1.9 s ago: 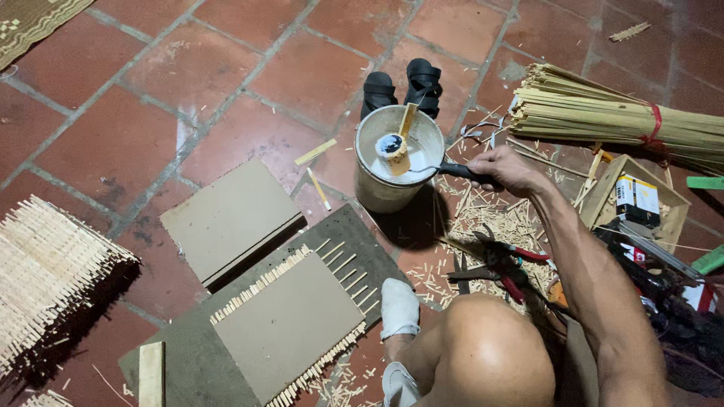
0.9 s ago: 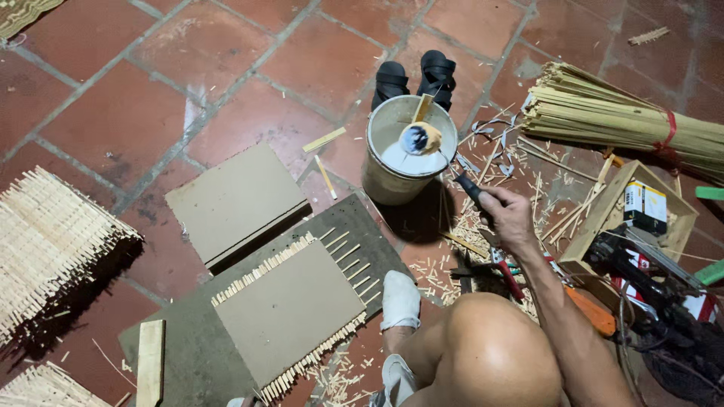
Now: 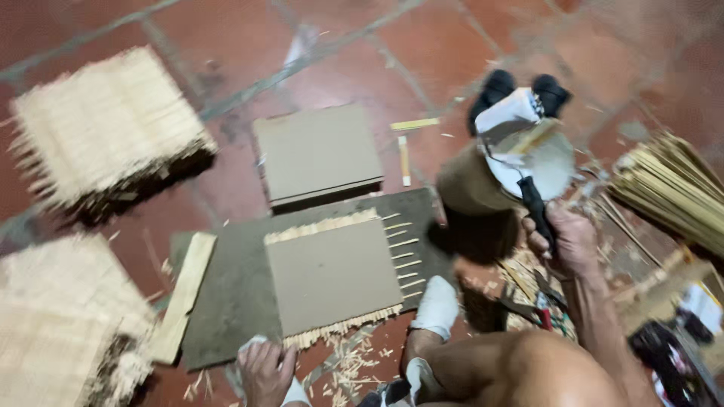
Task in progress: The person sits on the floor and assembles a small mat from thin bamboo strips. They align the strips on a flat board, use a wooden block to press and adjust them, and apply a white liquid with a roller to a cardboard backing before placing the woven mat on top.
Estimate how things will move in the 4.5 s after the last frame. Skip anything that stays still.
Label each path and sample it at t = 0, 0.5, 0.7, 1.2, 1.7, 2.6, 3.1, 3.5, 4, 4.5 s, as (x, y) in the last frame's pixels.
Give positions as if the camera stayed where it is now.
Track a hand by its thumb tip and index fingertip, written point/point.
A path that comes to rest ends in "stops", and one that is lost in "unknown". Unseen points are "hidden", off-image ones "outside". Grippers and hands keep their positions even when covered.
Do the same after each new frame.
small orange paint roller with black handle: (508, 114) (298, 137) (304, 148) (349, 150) (336, 136) (348, 118) (314, 113) (304, 118) (317, 135) (383, 139)
left hand: (291, 349)/(280, 358) (296, 336)/(287, 349) (296, 340)/(287, 353) (299, 348)/(290, 357) (297, 356)/(295, 346) (292, 355)/(291, 351) (296, 355)/(290, 359) (293, 351)/(284, 362) (294, 344)/(284, 356) (293, 346)/(282, 356)
right hand: (553, 204)/(534, 210) (367, 143)/(366, 132) (367, 144)/(363, 129) (413, 140)/(409, 127) (392, 109)/(388, 104) (396, 90)/(394, 84) (362, 92)/(361, 89) (355, 93)/(351, 87) (368, 108)/(360, 99) (430, 114)/(430, 111)

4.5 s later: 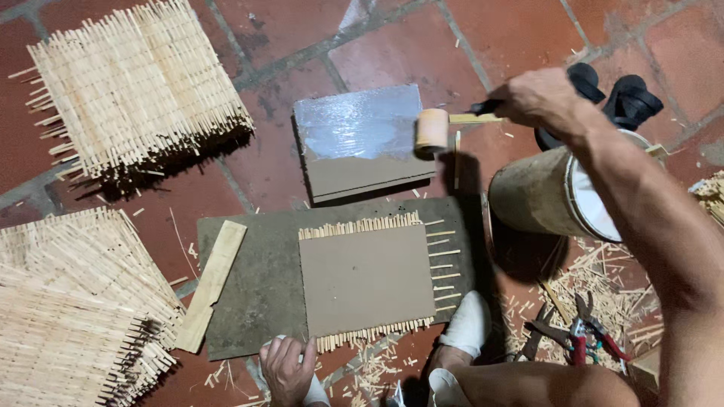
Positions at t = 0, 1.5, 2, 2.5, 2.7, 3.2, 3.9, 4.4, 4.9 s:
small orange paint roller with black handle: (431, 130) (321, 178) (450, 148) (294, 94) (321, 146) (318, 161) (386, 121) (427, 127) (303, 108)
right hand: (492, 109)/(491, 104) (385, 162)/(381, 149) (519, 135)/(508, 121) (332, 128)/(324, 121) (371, 187)/(358, 171) (401, 162)/(384, 146) (456, 109)/(448, 95) (492, 102)/(477, 88) (378, 77)/(357, 70)

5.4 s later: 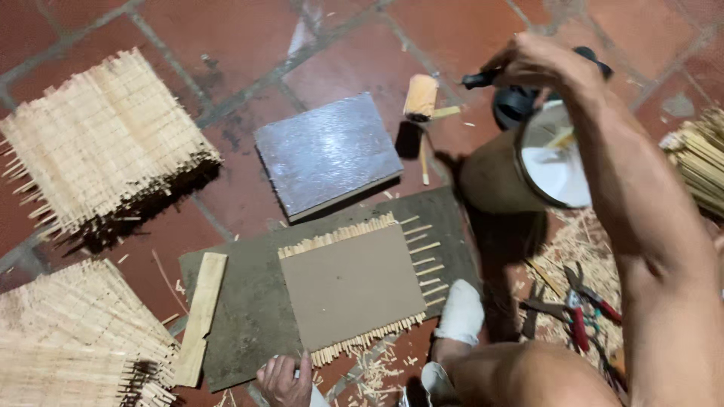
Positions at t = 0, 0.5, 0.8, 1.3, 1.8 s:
small orange paint roller with black handle: (421, 97) (584, 134) (570, 167) (560, 164) hidden
left hand: (304, 358)/(296, 371) (286, 347)/(283, 345) (288, 346)/(287, 339) (221, 291)/(216, 283) outside
right hand: (495, 79)/(486, 67) (603, 234)/(620, 211) (597, 259)/(610, 238) (573, 240)/(585, 228) (389, 212)/(380, 198)

